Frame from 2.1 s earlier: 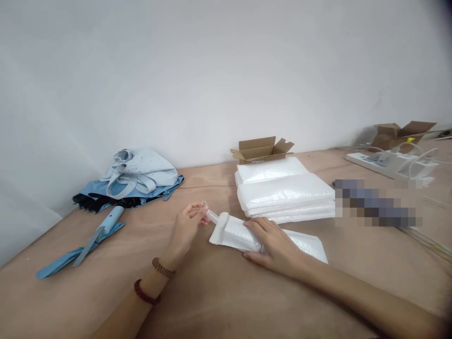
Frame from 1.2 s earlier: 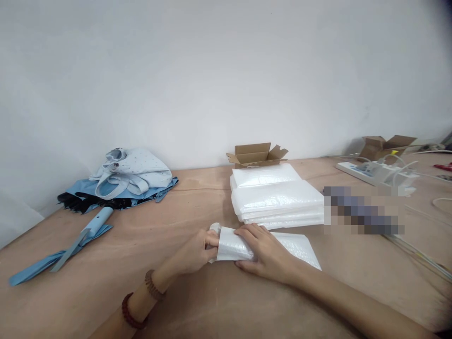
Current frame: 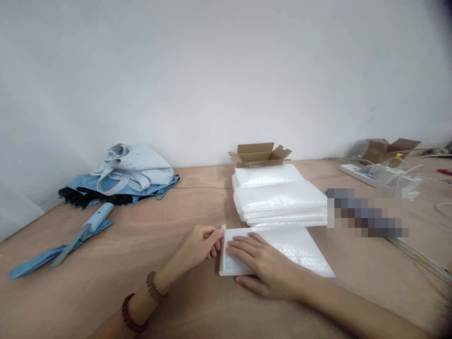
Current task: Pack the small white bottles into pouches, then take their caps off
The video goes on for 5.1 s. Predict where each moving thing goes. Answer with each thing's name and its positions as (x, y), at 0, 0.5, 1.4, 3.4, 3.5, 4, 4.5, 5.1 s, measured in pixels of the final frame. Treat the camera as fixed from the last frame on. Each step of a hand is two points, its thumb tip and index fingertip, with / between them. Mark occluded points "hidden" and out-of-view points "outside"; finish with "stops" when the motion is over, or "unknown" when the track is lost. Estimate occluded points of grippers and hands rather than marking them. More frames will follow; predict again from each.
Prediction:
white bubble pouch: (274, 252) (275, 253) (281, 251) (281, 184) (283, 183) hidden hidden hidden
stack of white bubble pouches: (281, 204) (281, 204) (281, 204) (280, 205) (281, 205) (283, 205) (269, 197) (242, 209)
left hand: (225, 230)/(220, 248) (227, 243)/(234, 238) (221, 258)/(237, 238) (282, 191)/(270, 177) (283, 196)/(271, 176) (274, 213)/(269, 182) (258, 205)/(239, 173) (232, 235)/(225, 214)
right hand: (240, 282)/(226, 254) (243, 273)/(228, 252) (243, 267)/(235, 259) (322, 175)/(316, 190) (321, 177)/(314, 192) (330, 174)/(313, 191) (284, 208)/(265, 187) (248, 246)/(237, 216)

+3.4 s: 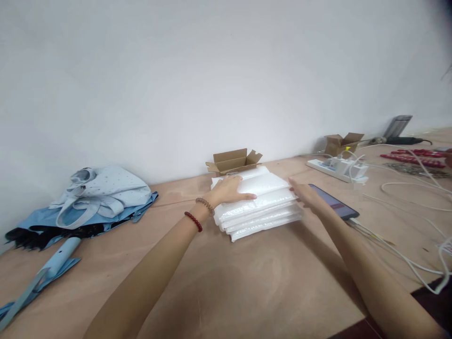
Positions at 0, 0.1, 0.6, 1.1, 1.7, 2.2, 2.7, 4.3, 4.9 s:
stack of white bubble pouches: (257, 209) (258, 209) (259, 209) (242, 205) (218, 221) (218, 221) (193, 204) (199, 217) (188, 210)
left hand: (254, 197)/(244, 183) (255, 201)/(245, 183) (248, 220)/(243, 189) (231, 215)/(214, 185) (210, 250)/(203, 229) (222, 261)/(215, 230) (200, 245)/(191, 211) (201, 264)/(206, 244) (192, 248)/(192, 237)
right hand: (289, 176)/(287, 189) (288, 178)/(286, 191) (295, 174)/(285, 191) (252, 215)/(239, 196) (222, 260)/(213, 229) (215, 260)/(208, 234) (198, 227)/(194, 205) (210, 284)/(199, 259) (208, 238)/(199, 228)

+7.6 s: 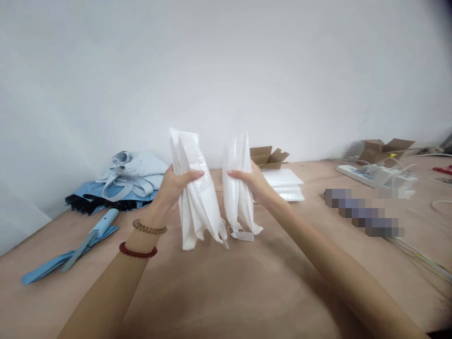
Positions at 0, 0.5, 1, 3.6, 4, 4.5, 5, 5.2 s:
stack of white bubble pouches: (210, 190) (217, 197) (219, 183) (216, 191) (197, 186) (195, 179) stops
small white bottle: (244, 235) (244, 299) stops
left hand: (205, 175)/(199, 165) (213, 170)/(203, 155) (213, 181)/(207, 164) (213, 182)/(210, 170) (191, 173)/(186, 166) (194, 173)/(188, 165) stops
right hand: (227, 175)/(234, 158) (211, 204)/(216, 167) (223, 189)/(223, 164) (220, 180)/(221, 169) (212, 222)/(206, 196) (222, 187)/(218, 174) (222, 186)/(223, 177) (223, 183)/(224, 175)

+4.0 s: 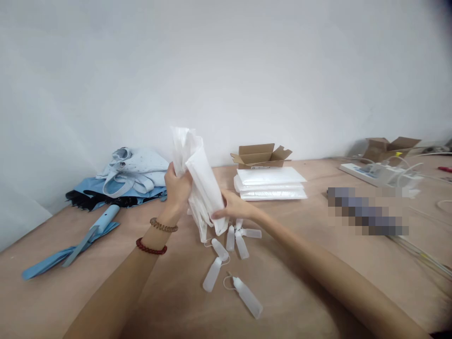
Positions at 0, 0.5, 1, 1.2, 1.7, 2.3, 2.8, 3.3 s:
stack of white bubble pouches: (198, 183) (196, 175) (198, 175) (198, 174) (207, 173) (211, 180) (214, 184) (235, 165)
left hand: (192, 169)/(187, 162) (195, 170)/(190, 162) (195, 168)/(189, 158) (196, 168)/(190, 158) (206, 169)/(200, 160) (185, 150)/(207, 157) (188, 155)/(203, 159) (228, 192)/(225, 182)
right hand: (214, 219)/(208, 193) (224, 184)/(220, 171) (224, 184)/(225, 174) (225, 180)/(226, 172) (220, 180)/(224, 166) (216, 187)/(228, 158) (220, 178)/(230, 169) (237, 161)/(240, 157)

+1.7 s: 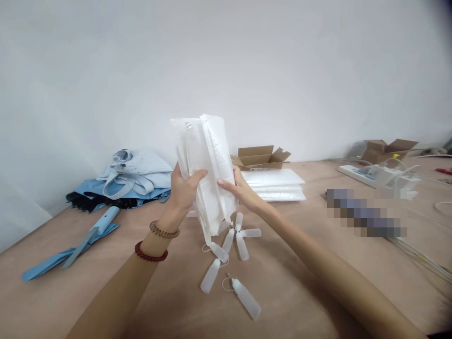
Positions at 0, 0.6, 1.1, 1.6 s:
stack of white bubble pouches: (206, 174) (210, 181) (213, 186) (234, 167)
left hand: (205, 170)/(200, 162) (185, 152)/(207, 159) (188, 157)/(203, 161) (227, 193)/(225, 183)
right hand: (219, 181)/(223, 168) (215, 188)/(227, 160) (219, 179)/(229, 171) (236, 163)/(239, 159)

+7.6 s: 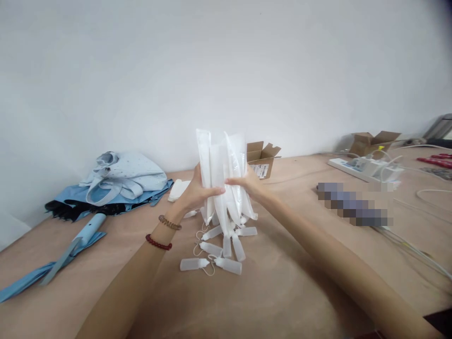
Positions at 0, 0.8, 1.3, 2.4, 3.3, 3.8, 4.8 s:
stack of white bubble pouches: (224, 179) (223, 163) (221, 161) (204, 168) (202, 170) (206, 168) (216, 155)
left hand: (225, 189)/(212, 161) (211, 173)/(195, 157) (210, 169)/(194, 151) (203, 170)/(197, 157) (200, 171)/(197, 161) unknown
right hand: (226, 181)/(230, 156) (232, 176)/(231, 156) (227, 174)/(231, 153) (228, 171)/(231, 156) (221, 181)/(223, 174) (215, 186)/(213, 164) (220, 177)/(215, 163)

